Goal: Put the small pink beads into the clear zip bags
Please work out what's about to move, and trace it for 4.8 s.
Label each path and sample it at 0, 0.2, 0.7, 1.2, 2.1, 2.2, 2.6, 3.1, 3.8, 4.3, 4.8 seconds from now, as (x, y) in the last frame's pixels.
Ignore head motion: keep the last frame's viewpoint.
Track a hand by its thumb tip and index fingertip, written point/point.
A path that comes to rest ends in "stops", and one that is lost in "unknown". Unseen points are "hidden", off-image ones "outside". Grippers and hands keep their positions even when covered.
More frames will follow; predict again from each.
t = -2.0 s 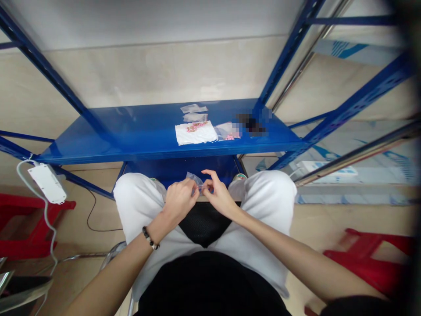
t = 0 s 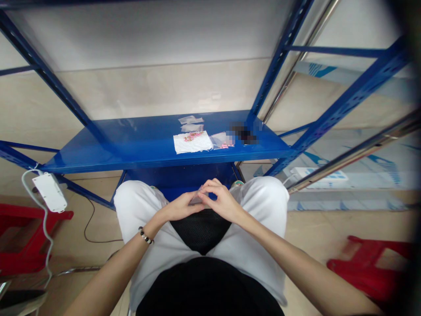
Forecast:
small clear zip bag: (196, 199) (198, 199) (194, 207) (191, 199) (192, 201) (193, 202) (192, 202) (194, 202) (195, 201) (189, 192) (184, 184)
left hand: (207, 207)/(211, 198) (204, 198)/(209, 193) (201, 204)/(203, 201) (200, 203)/(199, 199) (204, 205)/(206, 204) (204, 208)/(207, 201) (203, 214)/(203, 209) (203, 210)/(205, 202) (203, 205)/(207, 199) (195, 207)/(200, 204) (193, 186)/(190, 184)
right hand: (200, 194)/(200, 199) (201, 193)/(200, 194) (198, 202)/(192, 199) (199, 198)/(192, 196) (201, 193)/(201, 185) (202, 193)/(203, 187) (200, 196)/(200, 190) (205, 196)/(203, 197) (199, 199)/(194, 198) (200, 215)/(192, 216) (208, 194)/(194, 191)

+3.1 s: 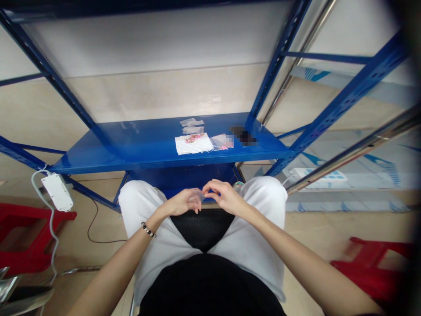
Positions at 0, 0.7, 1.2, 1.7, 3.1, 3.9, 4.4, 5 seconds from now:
small clear zip bag: (195, 199) (196, 199) (190, 191) (185, 183) (182, 189) stops
left hand: (204, 208)/(205, 200) (204, 203)/(207, 197) (196, 205)/(201, 202) (194, 185)/(192, 183) (187, 175)/(187, 176) (189, 179)/(189, 177) (187, 173)/(189, 175) (189, 172)/(189, 177)
right hand: (206, 194)/(203, 195) (199, 197)/(195, 196) (200, 212)/(194, 213) (208, 192)/(195, 189) (200, 137)/(198, 139) (178, 170)/(177, 172) (192, 144)/(192, 145) (196, 137)/(196, 139)

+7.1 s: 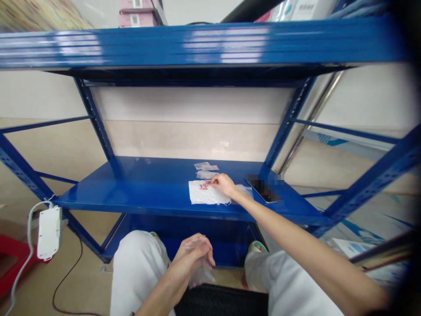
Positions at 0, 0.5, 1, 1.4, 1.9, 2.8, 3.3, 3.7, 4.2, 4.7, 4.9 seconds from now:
small clear zip bag: (200, 268) (202, 274) (213, 313) (212, 307) (216, 312) (192, 255) (175, 232) (172, 236) (182, 251) (209, 274) (207, 277)
left hand: (210, 242)/(210, 248) (222, 265)/(214, 263) (241, 314)/(233, 304) (239, 311)/(234, 297) (233, 289)/(230, 285) (190, 230)/(193, 231) (168, 216)/(174, 211) (164, 218)/(170, 212) (177, 231)/(182, 224) (206, 252)/(205, 244) (219, 263)/(214, 253)
right hand: (212, 185)/(211, 186) (219, 222)/(220, 222) (226, 274)/(226, 272) (221, 281)/(220, 278) (230, 271)/(221, 265) (218, 182)/(216, 183) (208, 180)/(210, 184) (210, 182)/(209, 185) (217, 213)/(220, 211) (227, 272)/(228, 268) (232, 262)/(234, 258)

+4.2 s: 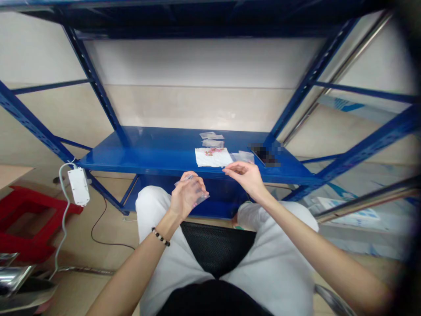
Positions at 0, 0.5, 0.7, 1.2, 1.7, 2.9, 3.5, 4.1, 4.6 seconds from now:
small clear zip bag: (196, 193) (216, 208) (214, 212) (219, 229) (219, 232) (210, 209) (191, 191) (192, 192) (194, 193)
left hand: (191, 180)/(195, 176) (215, 194)/(214, 190) (224, 203)/(220, 198) (235, 220)/(232, 222) (235, 225)/(234, 229) (215, 194)/(215, 195) (188, 176)/(192, 175) (192, 178)/(196, 177) (197, 181)/(200, 181)
right hand: (225, 169)/(226, 169) (230, 209)/(230, 208) (234, 203)/(235, 202) (226, 212)/(225, 211) (225, 215)/(221, 216) (234, 152)/(232, 153) (221, 150)/(221, 150) (218, 148)/(221, 148) unknown

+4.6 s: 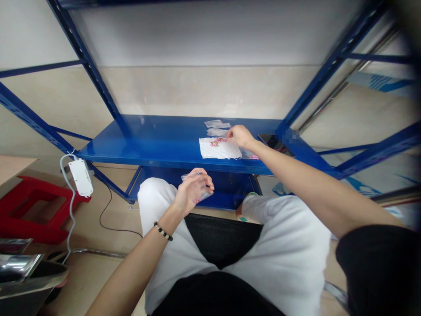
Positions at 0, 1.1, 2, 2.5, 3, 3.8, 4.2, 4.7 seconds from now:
small clear zip bag: (199, 189) (226, 221) (205, 193) (205, 189) (204, 190) (206, 199) (216, 223) (223, 229)
left hand: (202, 176)/(205, 175) (240, 213)/(236, 210) (205, 172)/(207, 175) (205, 171)/(208, 173) (204, 172)/(208, 174) (218, 188)/(214, 186) (235, 216)/(235, 216) (247, 228)/(242, 228)

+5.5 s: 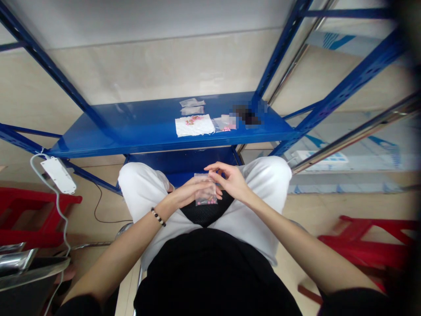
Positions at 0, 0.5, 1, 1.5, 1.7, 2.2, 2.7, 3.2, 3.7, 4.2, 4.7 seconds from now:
small clear zip bag: (206, 190) (207, 176) (204, 175) (205, 175) (204, 174) (207, 176) (206, 181) (208, 180) (209, 182) stops
left hand: (215, 184)/(219, 187) (218, 188)/(217, 189) (202, 166)/(203, 172) (201, 165)/(202, 174) (200, 164)/(201, 173) (202, 166)/(204, 174) (206, 171)/(207, 174) (207, 172)/(207, 175) (208, 172)/(208, 176) (210, 173)/(210, 180) (208, 170)/(212, 182)
right hand: (210, 172)/(205, 169) (215, 166)/(214, 163) (214, 167)/(214, 167) (212, 170)/(215, 172) (211, 171)/(217, 170) (215, 166)/(215, 154) (209, 173)/(210, 175) stops

